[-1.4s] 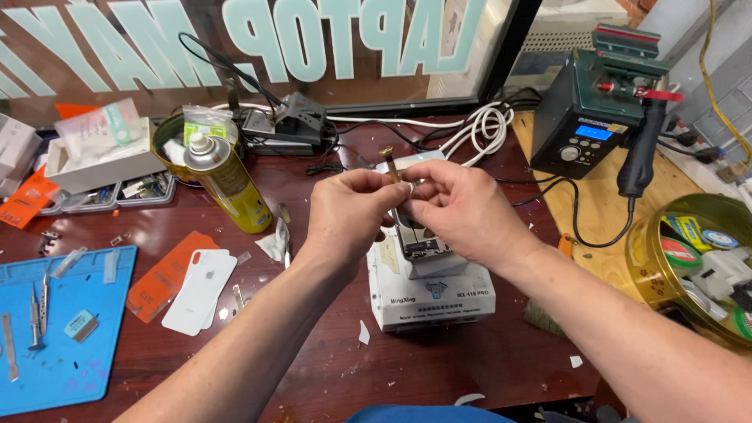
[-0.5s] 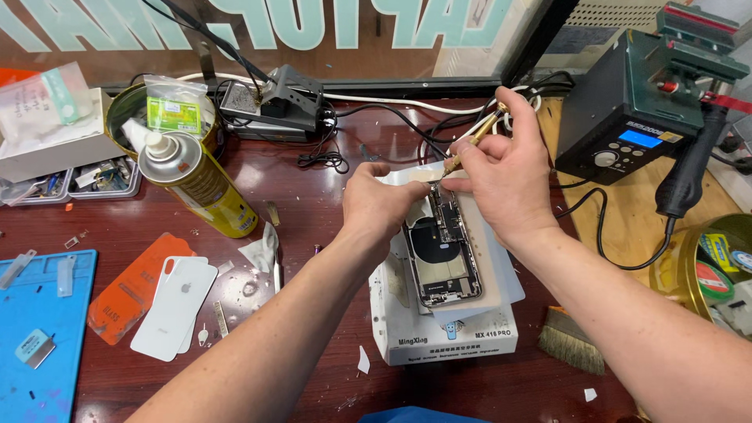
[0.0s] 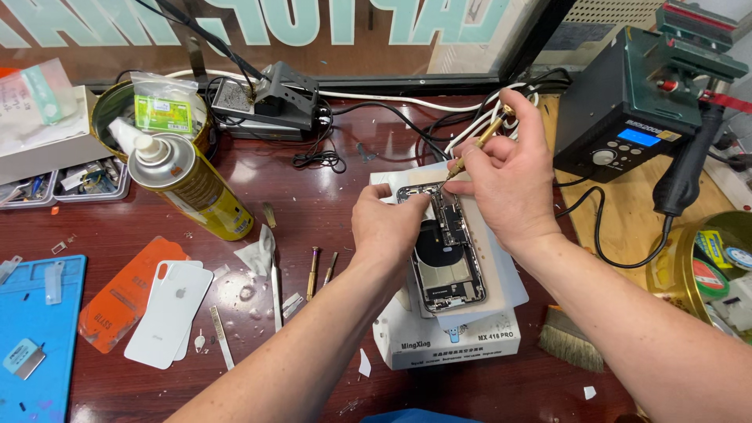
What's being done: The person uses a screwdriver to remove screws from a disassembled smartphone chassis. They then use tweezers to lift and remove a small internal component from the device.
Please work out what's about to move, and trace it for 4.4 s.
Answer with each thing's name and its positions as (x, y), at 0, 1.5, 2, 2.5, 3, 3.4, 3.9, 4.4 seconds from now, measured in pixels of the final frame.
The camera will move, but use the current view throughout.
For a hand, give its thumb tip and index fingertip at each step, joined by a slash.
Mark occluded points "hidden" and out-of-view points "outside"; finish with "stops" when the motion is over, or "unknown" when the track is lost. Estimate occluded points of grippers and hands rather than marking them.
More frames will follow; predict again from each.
brass precision screwdriver: (479, 142) (500, 198) (486, 211) (472, 210) (474, 215) (488, 242) (502, 224) (515, 207)
left hand: (426, 198)/(397, 192) (424, 217)/(387, 191) (438, 218)/(393, 190) (412, 206)/(401, 196) (414, 221)/(414, 199) (412, 220)/(429, 200) (415, 226)/(402, 222) (426, 218)/(413, 199)
right hand: (465, 145)/(498, 95) (475, 215)/(474, 172) (454, 230)/(458, 201) (438, 232)/(459, 196) (448, 232)/(454, 197) (449, 266)/(459, 214) (495, 208)/(496, 210) (489, 202)/(481, 225)

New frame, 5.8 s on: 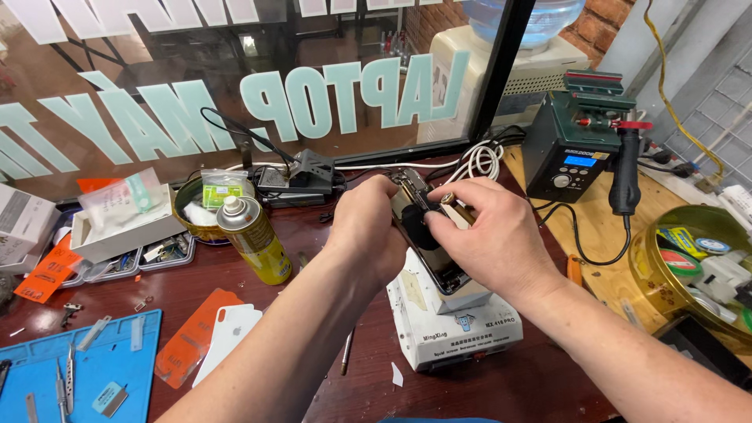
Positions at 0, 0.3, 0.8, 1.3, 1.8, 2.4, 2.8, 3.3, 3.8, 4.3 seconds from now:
opened smartphone chassis: (425, 230) (432, 239) (433, 243) (440, 245) (442, 240) (442, 238) (442, 243) (442, 250) (437, 254) (435, 258)
brass precision screwdriver: (457, 214) (449, 197) (451, 199) (458, 199) (469, 188) (464, 178) (482, 173) (479, 178) (473, 187) (466, 191)
left hand: (390, 186)/(403, 185) (390, 173)/(413, 177) (390, 175)/(419, 195) (394, 179)/(423, 196) (395, 172)/(428, 178) (395, 178)/(424, 175) (428, 193)/(434, 187) (437, 201)/(442, 197) (433, 205)/(437, 204) (431, 209)/(437, 204)
right hand: (431, 217)/(432, 197) (420, 199)/(426, 180) (424, 204)/(427, 203) (433, 205)/(436, 203) (429, 197)/(435, 187) (441, 189)/(440, 172) (450, 189)/(457, 182) (444, 199)/(453, 195) (447, 204)/(453, 202) (443, 210)/(454, 210)

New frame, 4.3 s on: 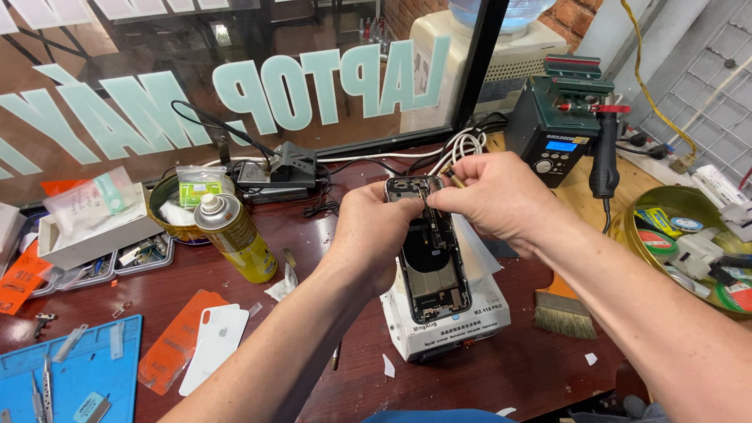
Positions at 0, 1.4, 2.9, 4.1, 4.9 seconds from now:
brass precision screwdriver: (457, 181) (450, 191) (456, 203) (465, 198) (468, 201)
left hand: (423, 200)/(428, 195) (421, 214)/(424, 212) (412, 210)/(413, 199) (424, 213)/(425, 199) (428, 217)/(425, 203)
right hand: (434, 201)/(446, 200) (431, 210)/(445, 214) (431, 214)/(439, 218) (441, 210)/(450, 211) (443, 214)/(451, 213)

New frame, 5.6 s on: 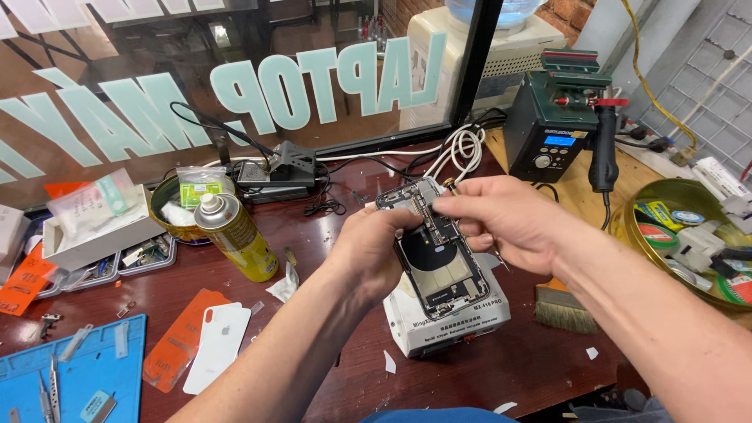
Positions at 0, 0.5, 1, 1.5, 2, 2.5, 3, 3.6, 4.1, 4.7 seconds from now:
opened smartphone chassis: (431, 248) (428, 242) (425, 239) (421, 237) (422, 234) (421, 235) (424, 239) (421, 224) (412, 223) (419, 224)
brass precision screwdriver: (455, 192) (465, 200) (459, 207) (457, 210) (462, 202) (458, 206) (458, 206) (465, 201) (460, 203) (476, 222)
left hand: (419, 212)/(423, 200) (413, 196)/(419, 194) (401, 196)/(405, 195) (405, 190)/(410, 188) (405, 185)/(411, 183) (400, 188)/(404, 185) (406, 195)/(412, 188) (421, 201)/(436, 198) (424, 202)/(431, 193) (418, 196)/(429, 198)
right hand: (441, 203)/(445, 212) (445, 217)/(451, 216) (449, 220)/(450, 227) (449, 221)/(450, 227) (448, 215)/(445, 220) (445, 219)/(440, 223) (442, 217)/(447, 225) (453, 215)/(444, 209) (440, 219)/(433, 212) (451, 200)/(453, 210)

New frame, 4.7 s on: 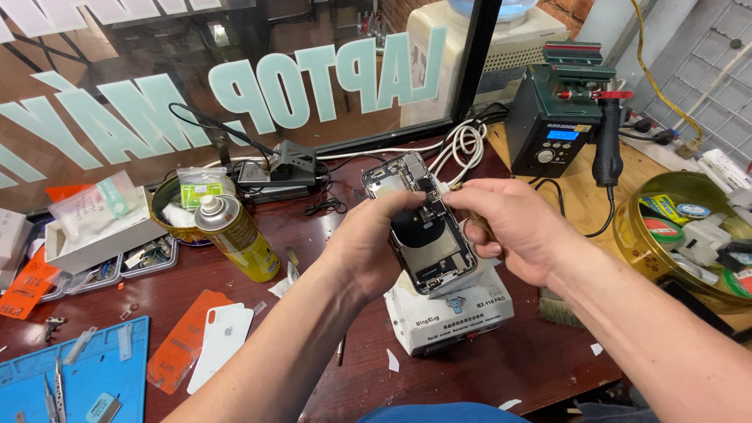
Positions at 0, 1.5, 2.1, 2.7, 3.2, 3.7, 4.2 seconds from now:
opened smartphone chassis: (419, 222) (432, 236) (432, 236) (441, 235) (434, 231) stops
brass precision screwdriver: (477, 220) (466, 187) (464, 191) (457, 189) (459, 192) (459, 217) (446, 219)
left hand: (419, 195)/(429, 196) (418, 211)/(425, 199) (428, 202)/(431, 201) (428, 215)/(431, 207) (414, 213)/(406, 210) (410, 226)/(392, 199) (409, 228)/(392, 197)
right hand: (451, 198)/(454, 208) (440, 198)/(445, 196) (437, 197)/(446, 200) (442, 205)/(448, 205) (438, 200)/(448, 203) (452, 221)/(434, 202) (453, 223)/(434, 207)

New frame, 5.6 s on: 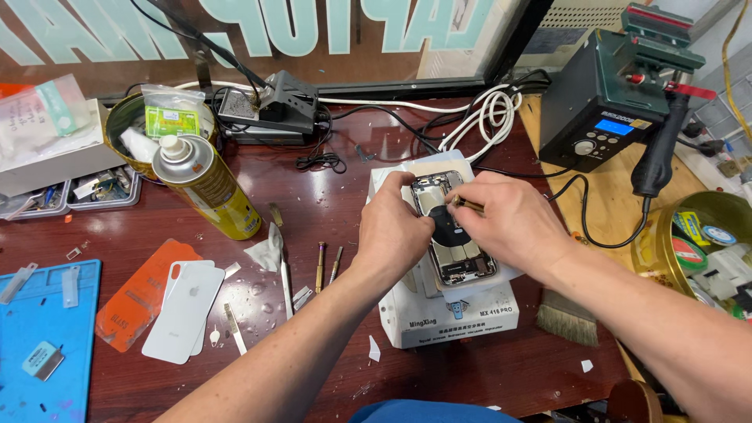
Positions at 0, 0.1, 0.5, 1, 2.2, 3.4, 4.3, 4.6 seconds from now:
brass precision screwdriver: (468, 204) (489, 193) (494, 194) (489, 193) (483, 194) (496, 214) (486, 213) (485, 210)
left hand: (425, 223)/(410, 180) (425, 222)/(410, 177) (440, 209)/(408, 178) (445, 211)/(410, 184) (447, 212)/(411, 183) (442, 231)/(432, 226) (441, 228)/(427, 221) (442, 227)/(426, 220)
right hand: (455, 209)/(449, 200) (468, 199)/(464, 188) (462, 205)/(469, 207) (456, 209)/(470, 206) (457, 211)/(466, 207) (467, 231)/(483, 231) (466, 230)/(486, 222) (465, 225)/(478, 224)

